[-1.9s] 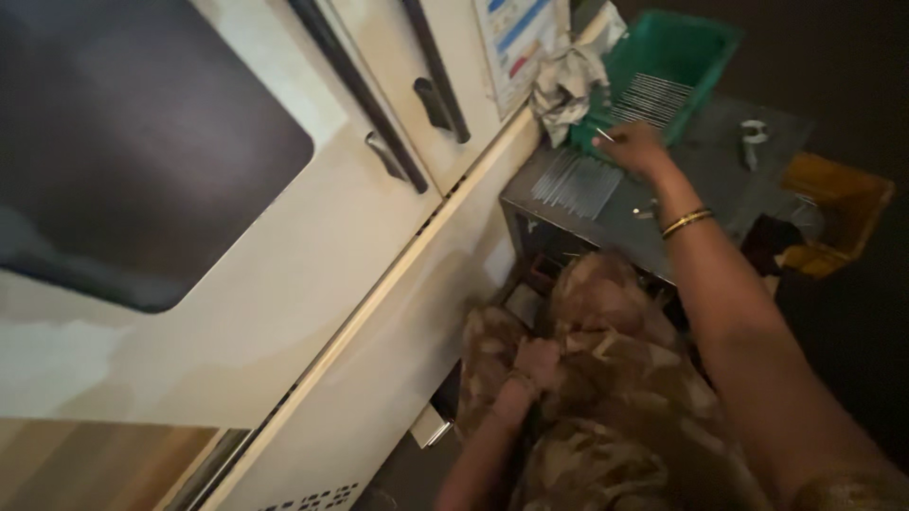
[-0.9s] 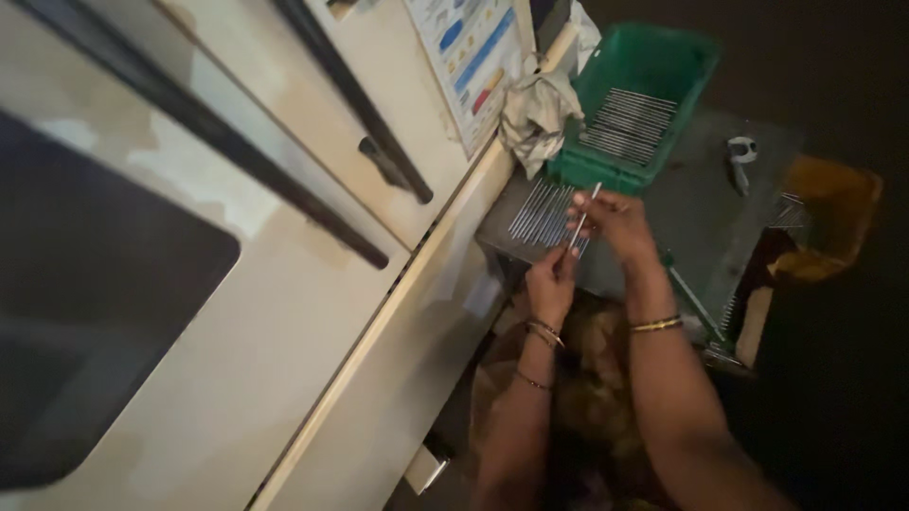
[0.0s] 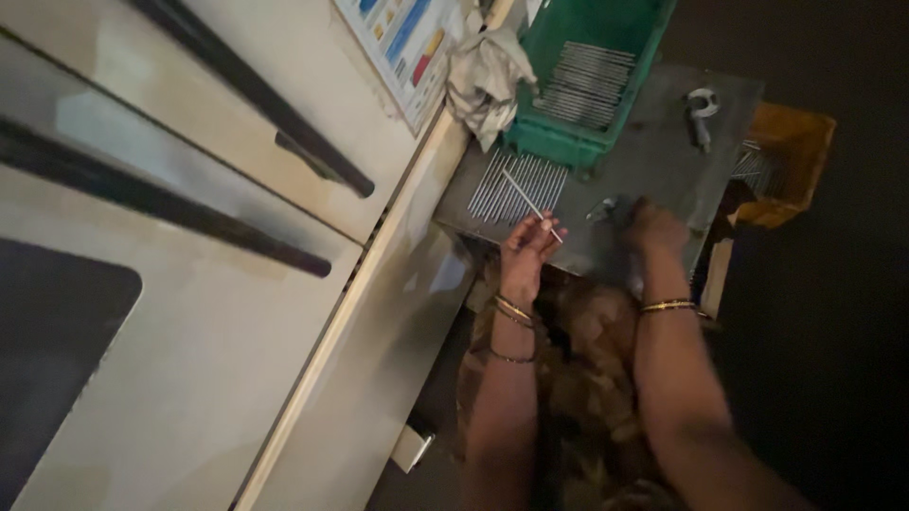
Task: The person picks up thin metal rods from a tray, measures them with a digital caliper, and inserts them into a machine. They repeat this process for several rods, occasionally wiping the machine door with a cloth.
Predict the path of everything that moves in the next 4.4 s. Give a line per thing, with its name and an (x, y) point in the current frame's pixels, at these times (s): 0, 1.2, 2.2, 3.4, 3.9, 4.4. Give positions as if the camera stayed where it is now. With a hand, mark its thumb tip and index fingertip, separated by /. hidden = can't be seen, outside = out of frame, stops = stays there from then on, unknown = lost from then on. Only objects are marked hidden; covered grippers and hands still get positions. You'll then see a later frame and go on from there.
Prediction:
thin metal rod: (533, 207) (494, 212) (494, 219) (498, 209) (489, 212) (496, 212)
green digital caliper: (631, 224) (571, 214) (588, 207) (566, 205) stops
left hand: (547, 225)/(549, 216) (517, 218)/(519, 219) (511, 221)/(516, 225) (507, 208)/(504, 203) (501, 209)/(494, 196) (502, 211)/(499, 202)
right hand: (621, 222)/(642, 208) (555, 223)/(553, 180) (554, 222)/(588, 205) (556, 215)/(577, 205) (555, 221)/(568, 206) (551, 219)/(574, 212)

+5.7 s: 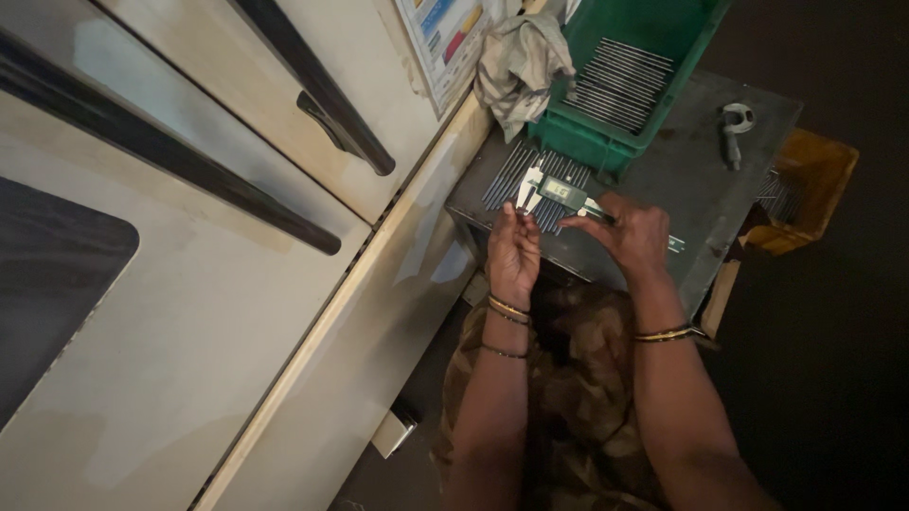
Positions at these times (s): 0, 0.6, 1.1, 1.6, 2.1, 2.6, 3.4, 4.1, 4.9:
thin metal rod: (517, 212) (517, 211) (513, 210) (515, 212) (516, 212) (515, 213) (509, 213) (508, 216) (535, 240)
green digital caliper: (591, 207) (592, 209) (592, 208) (592, 208) (593, 208) (591, 208) (588, 209) (596, 213) (646, 259)
left hand: (508, 208)/(513, 207) (506, 207)/(511, 210) (504, 207)/(507, 205) (505, 207)/(507, 205) (507, 206)/(507, 204) (507, 207)/(506, 204) (505, 211)/(500, 206) (501, 211)/(496, 203) (538, 254)/(542, 238)
right hand: (564, 222)/(604, 216) (564, 222)/(596, 211) (566, 222)/(591, 206) (567, 224)/(596, 215) (566, 224)/(593, 214) (567, 224)/(595, 213) (566, 227)/(589, 209) (571, 226)/(595, 209) (627, 271)/(636, 263)

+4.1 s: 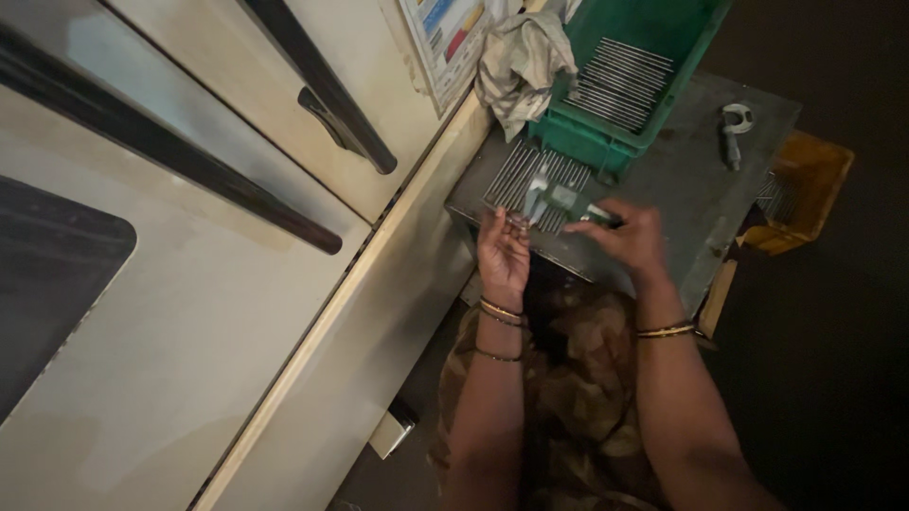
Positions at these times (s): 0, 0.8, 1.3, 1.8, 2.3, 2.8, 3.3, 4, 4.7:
thin metal rod: (508, 216) (536, 240) (541, 285) (556, 312) (547, 322) (538, 336) (532, 341) (527, 340) (483, 320)
green digital caliper: (596, 213) (651, 267) (661, 360) (669, 420) (662, 434) (649, 443) (643, 441) (637, 429) (642, 345)
left hand: (501, 211)/(497, 203) (539, 255)/(542, 238) (550, 303)/(559, 282) (563, 338)/(536, 279) (559, 355)/(529, 293) (548, 364)/(521, 304) (544, 374)/(519, 314) (539, 369)/(514, 313) (501, 344)/(479, 305)
right hand: (572, 226)/(596, 209) (627, 271)/(637, 263) (630, 368)/(664, 342) (625, 420)/(673, 388) (607, 429)/(672, 407) (601, 433)/(669, 423) (603, 439)/(661, 422) (603, 431)/(656, 413) (612, 352)/(647, 322)

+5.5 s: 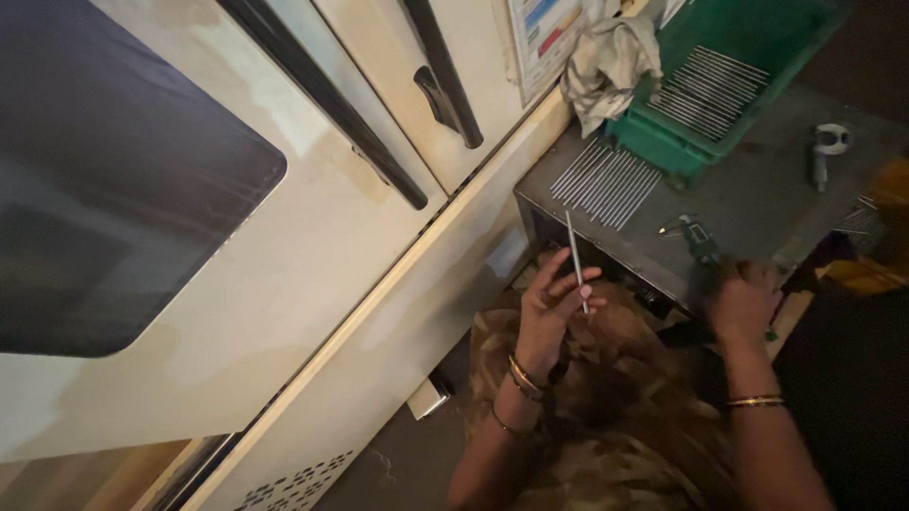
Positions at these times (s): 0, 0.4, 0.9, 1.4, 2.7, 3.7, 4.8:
thin metal rod: (577, 263) (588, 266) (640, 235) (742, 27) hidden hidden hidden
cream sliding machine door with window: (185, 199) (185, 199) (185, 199) (185, 199) (185, 199) (132, 135) outside
thin metal rod: hidden hidden hidden hidden (637, 254) (596, 273) (509, 287)
left hand: (583, 290)/(568, 250) (596, 297)/(574, 251) (637, 276)/(602, 221) (643, 239)/(645, 224) (630, 227)/(633, 220) (385, 73)/(388, 96) (164, 280)/(191, 299)
right hand: (708, 291)/(723, 261) (685, 276)/(692, 250) (644, 223)/(634, 216) (753, 30)/(761, 23) (705, 48)/(710, 45) (540, 250)/(534, 249) (503, 270)/(498, 267)

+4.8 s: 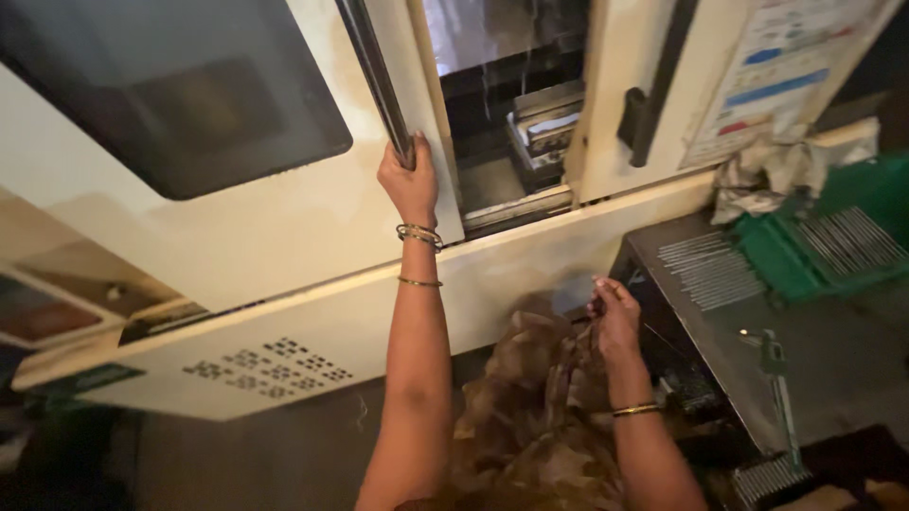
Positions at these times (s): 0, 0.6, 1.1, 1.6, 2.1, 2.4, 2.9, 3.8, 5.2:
cream sliding machine door with window: (244, 121) (126, 163) (92, 146) (78, 124) (71, 132) (69, 133) (76, 127) (82, 124) (258, 91)
thin metal rod: (595, 301) (541, 276) (453, 154) hidden hidden hidden (410, 25) (400, 20) hidden
thin metal rod: hidden hidden (381, 29) (398, 27) (419, 27) (406, 33) hidden hidden hidden
left hand: (418, 133)/(419, 156) (298, 165)/(302, 179) (279, 163)/(280, 177) (297, 161)/(299, 175) (297, 167)/(296, 174) (293, 168)/(296, 179) (302, 166)/(305, 174) (305, 165)/(309, 178) (450, 134)/(440, 150)
right hand: (600, 285)/(597, 281) (541, 267)/(537, 265) (450, 147)/(447, 153) (401, 30)/(402, 37) (417, 26)/(415, 28) (415, 39)/(414, 40) (417, 27)/(409, 22) (419, 45)/(413, 17) outside

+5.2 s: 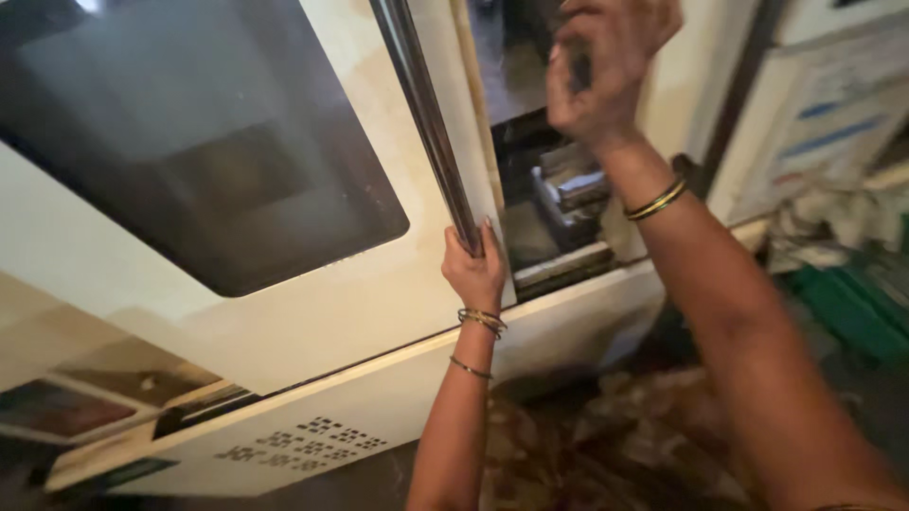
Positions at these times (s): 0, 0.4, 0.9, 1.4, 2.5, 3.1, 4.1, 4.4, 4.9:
cream sliding machine door with window: (281, 185) (358, 157) (414, 125) (432, 148) stops
crumpled off-white cloth: (831, 224) (831, 224) (831, 224) (831, 224) (831, 224) (891, 214) (664, 307) (645, 311) (657, 324)
left hand: (485, 220)/(476, 236) (573, 206)/(553, 212) (637, 197)/(607, 178) (603, 387)/(602, 356) (737, 464)/(747, 441) (709, 315)/(719, 316) (665, 325)/(678, 310) (670, 341)/(671, 328) (666, 363)/(670, 346)
right hand: (574, 55)/(577, 41) (830, 47)/(872, 2) (849, 81)/(837, 73) (839, 152)/(838, 141) (871, 348)/(896, 328) (851, 238)/(863, 224) (703, 322)/(687, 305) (663, 332)/(653, 317) (682, 341)/(689, 320)

